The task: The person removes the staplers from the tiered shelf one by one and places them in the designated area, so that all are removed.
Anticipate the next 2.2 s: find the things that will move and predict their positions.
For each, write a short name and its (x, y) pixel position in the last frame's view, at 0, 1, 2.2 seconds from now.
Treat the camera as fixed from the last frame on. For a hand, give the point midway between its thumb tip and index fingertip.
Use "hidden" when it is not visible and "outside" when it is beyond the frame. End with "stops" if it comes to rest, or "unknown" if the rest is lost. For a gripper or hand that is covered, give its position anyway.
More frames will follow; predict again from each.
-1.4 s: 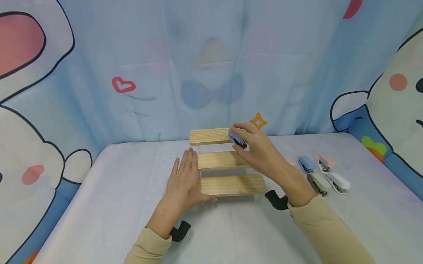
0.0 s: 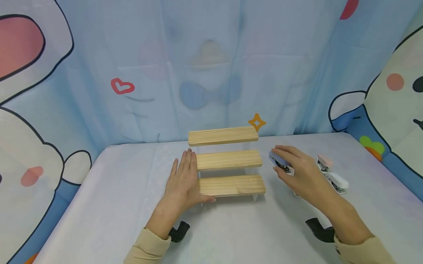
small blue stapler: (281, 162) (300, 178) (314, 202)
right hand: (283, 159) (302, 176) (312, 199)

